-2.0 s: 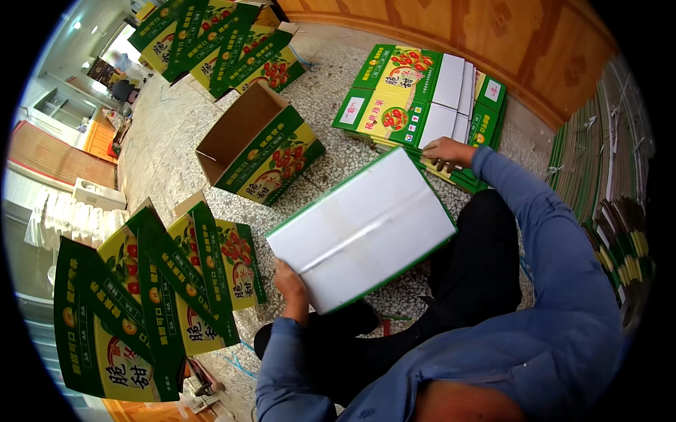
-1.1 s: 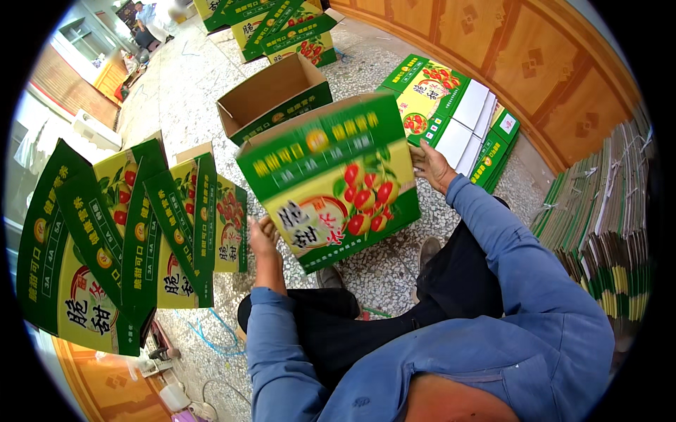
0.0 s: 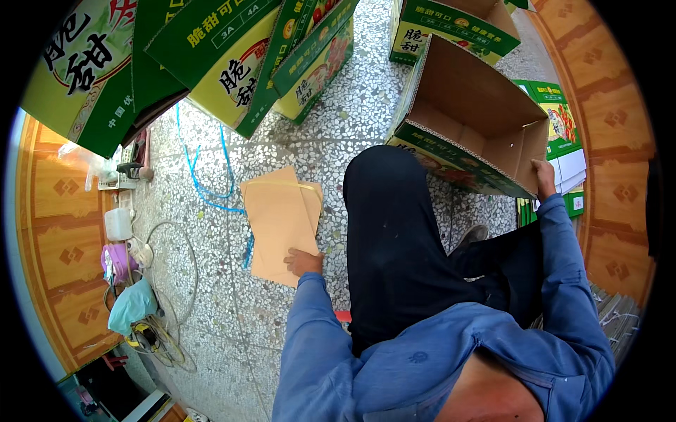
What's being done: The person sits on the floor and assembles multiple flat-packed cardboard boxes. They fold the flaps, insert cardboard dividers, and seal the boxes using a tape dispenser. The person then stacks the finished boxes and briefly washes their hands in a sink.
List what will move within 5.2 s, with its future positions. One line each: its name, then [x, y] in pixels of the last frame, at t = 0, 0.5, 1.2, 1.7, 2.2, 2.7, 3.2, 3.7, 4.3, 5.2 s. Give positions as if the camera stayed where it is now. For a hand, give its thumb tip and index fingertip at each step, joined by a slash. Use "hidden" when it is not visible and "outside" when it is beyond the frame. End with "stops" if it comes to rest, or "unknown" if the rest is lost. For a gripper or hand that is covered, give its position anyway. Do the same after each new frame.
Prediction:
green printed cardboard fruit box: [470, 124] [463, 122] [572, 202] [572, 202] [511, 128] [602, 74] hidden outside outside outside
brown cardboard insert sheet: [281, 226] [264, 235] [538, 75] [521, 138] [471, 137] hidden hidden hidden hidden hidden
green printed cardboard fruit box: [560, 132] [560, 132] [560, 132] [560, 132] [560, 132] [560, 132] [560, 132] [560, 132] [560, 132] [559, 146]
left hand: [322, 255]/[289, 253] [267, 299]/[263, 299] outside [395, 69]/[378, 68] [401, 108]/[384, 102] [449, 7]/[441, 14] outside outside outside [474, 117]/[469, 122]
right hand: [533, 159]/[531, 160] [524, 156]/[526, 161] [589, 155]/[595, 112] [550, 173]/[549, 164] [520, 184]/[522, 187] [626, 128]/[624, 126] unknown

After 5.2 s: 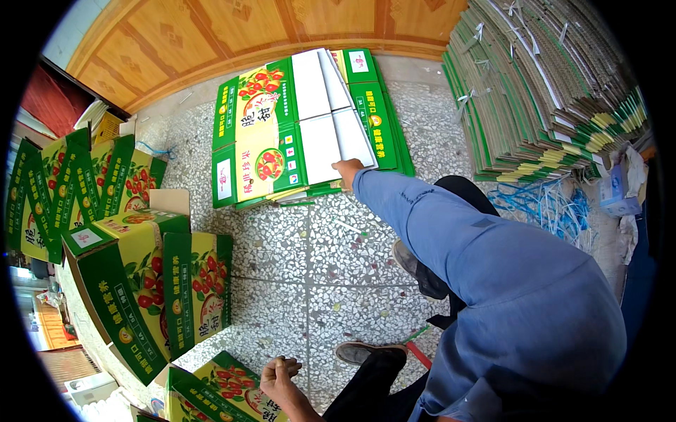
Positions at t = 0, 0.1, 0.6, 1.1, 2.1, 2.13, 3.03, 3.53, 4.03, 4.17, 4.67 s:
green printed cardboard fruit box: [277, 129] [269, 130] [259, 138] [295, 185] [323, 404] [315, 401] [355, 421] [341, 402] [339, 391] [344, 400] [304, 373]
left hand: [277, 360]/[283, 360] [275, 361]/[281, 363] [272, 364]/[278, 365] [282, 335]/[285, 333] [249, 322]/[249, 308] [250, 317]/[251, 307] [304, 407]/[295, 405] [332, 377]/[333, 392] [264, 325]/[247, 330] [198, 309]/[171, 313] [262, 313]/[254, 304]
right hand: [333, 176]/[336, 168] [323, 173]/[328, 176] [316, 177]/[319, 180] [370, 195]/[373, 194] [325, 364]/[304, 323] [328, 355]/[308, 316] [263, 249]/[264, 241] [269, 268]/[271, 261] [272, 267]/[273, 262] [270, 273]/[273, 267] [251, 314]/[243, 281]

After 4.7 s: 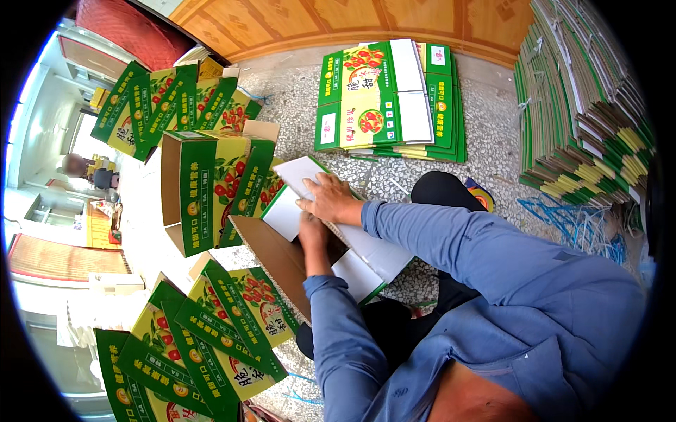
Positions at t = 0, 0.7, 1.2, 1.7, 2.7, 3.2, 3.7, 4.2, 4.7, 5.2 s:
green printed cardboard fruit box: [322, 241] [335, 237] [340, 241] [341, 243] [343, 241] [349, 240] [347, 234] stops
blue and yellow tape dispenser: [478, 194] [478, 194] [478, 194] [478, 194] [466, 184] [296, 210] [291, 239] [290, 239] stops
left hand: [314, 215]/[311, 208] [284, 194]/[269, 189] [288, 196]/[276, 195] [285, 198]/[273, 194] [287, 201]/[279, 192] [296, 198]/[284, 190] [276, 225]/[288, 227] [280, 239]/[300, 233] [286, 234]/[294, 229] [291, 229]/[298, 226]
right hand: [306, 202]/[310, 181] [316, 211]/[315, 190] [316, 211]/[315, 189] [320, 219]/[314, 194] [472, 188]/[476, 180] [322, 199]/[296, 193] [324, 227]/[296, 218] [329, 217]/[296, 213] [328, 208]/[293, 202] [327, 206]/[292, 201]

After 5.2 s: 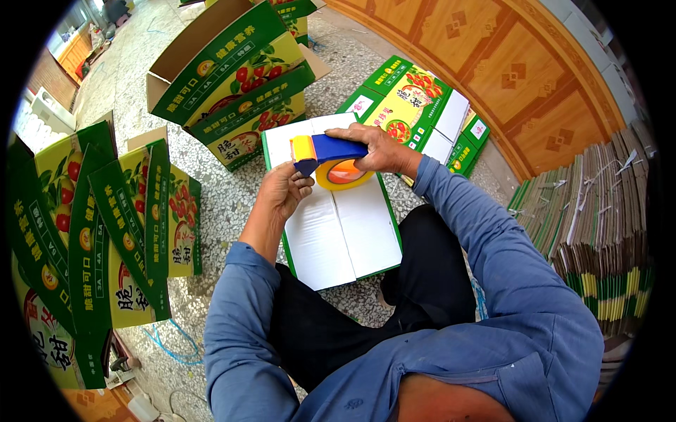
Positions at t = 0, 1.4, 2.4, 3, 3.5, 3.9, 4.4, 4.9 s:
green printed cardboard fruit box: [333, 206] [333, 206] [333, 206] [334, 203] [334, 196] [324, 191] [320, 200] [325, 199]
blue and yellow tape dispenser: [332, 159] [318, 171] [326, 158] [466, 155] [430, 140] [425, 231] [388, 127] [337, 168]
left hand: [299, 161]/[305, 162] [240, 187]/[233, 192] [283, 125]/[274, 116] [322, 134]/[312, 117] [306, 127]/[292, 117] [298, 127]/[279, 121] [252, 197]/[235, 211] [253, 162]/[261, 183]
right hand: [359, 164]/[330, 134] [353, 176]/[319, 153] [333, 184]/[305, 172] [461, 171]/[446, 163] [416, 168]/[419, 148] [416, 239]/[412, 227] [381, 137]/[381, 109] [346, 185]/[330, 148]

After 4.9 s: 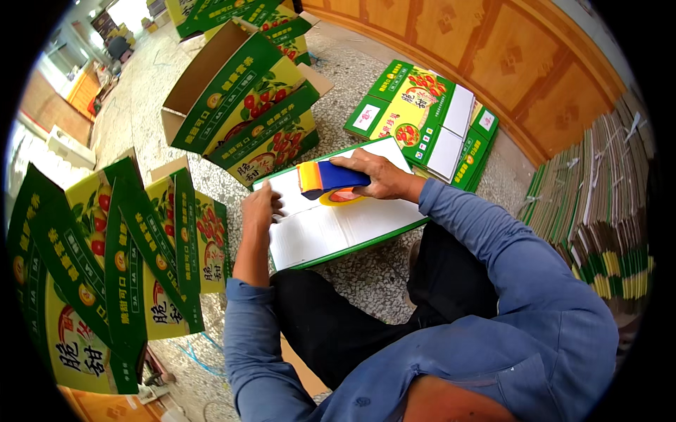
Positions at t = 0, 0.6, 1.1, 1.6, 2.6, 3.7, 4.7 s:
green printed cardboard fruit box: [338, 209] [338, 209] [338, 209] [338, 209] [344, 202] [328, 209] [331, 194]
blue and yellow tape dispenser: [333, 180] [330, 183] [325, 188] [307, 202] [420, 158] hidden hidden
left hand: [267, 182]/[276, 200] [285, 180]/[308, 187] [273, 192]/[279, 202] [246, 236]/[249, 245] [257, 200]/[253, 214] [251, 212]/[247, 231] [237, 249]/[246, 233]
right hand: [353, 194]/[333, 162] [349, 194]/[328, 164] [348, 195]/[320, 170] [328, 198]/[300, 192] [435, 166]/[414, 154] [449, 247]/[457, 248] [410, 154]/[391, 151]

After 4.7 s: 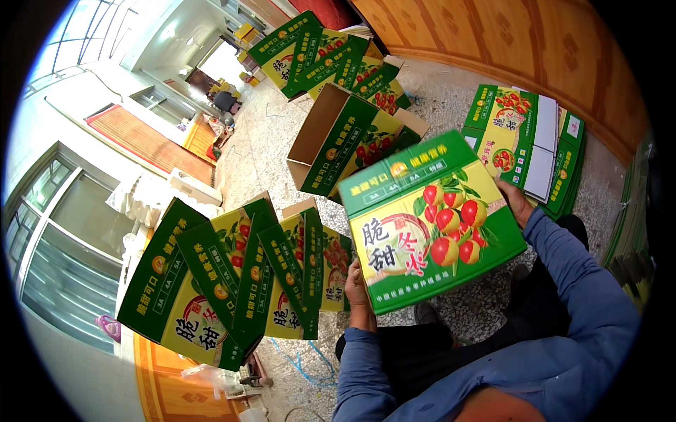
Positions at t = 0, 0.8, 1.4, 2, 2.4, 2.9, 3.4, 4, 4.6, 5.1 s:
green printed cardboard fruit box: [431, 222] [414, 220] [438, 219] [436, 218] [433, 218] [433, 216] [449, 241] [449, 241] [421, 210] [328, 199]
brown cardboard insert sheet: [377, 369] [377, 369] [380, 377] [381, 375] [380, 380] [369, 386] [381, 254] [442, 207] [432, 223] hidden
left hand: [355, 267]/[364, 255] [332, 325]/[337, 325] [405, 385]/[391, 393] [409, 389]/[393, 391] [409, 390]/[397, 391] [376, 410]/[375, 409] [333, 327]/[337, 305] [370, 250]/[358, 244] [375, 246]/[368, 254] [265, 228]/[268, 231]
right hand: [496, 179]/[481, 179] [483, 202]/[485, 201] [503, 211]/[504, 213] [501, 212]/[503, 217] [501, 211]/[501, 214] [493, 210]/[499, 200] [438, 198]/[422, 209] [485, 185]/[482, 172] [493, 207]/[498, 208] [474, 90]/[466, 81]

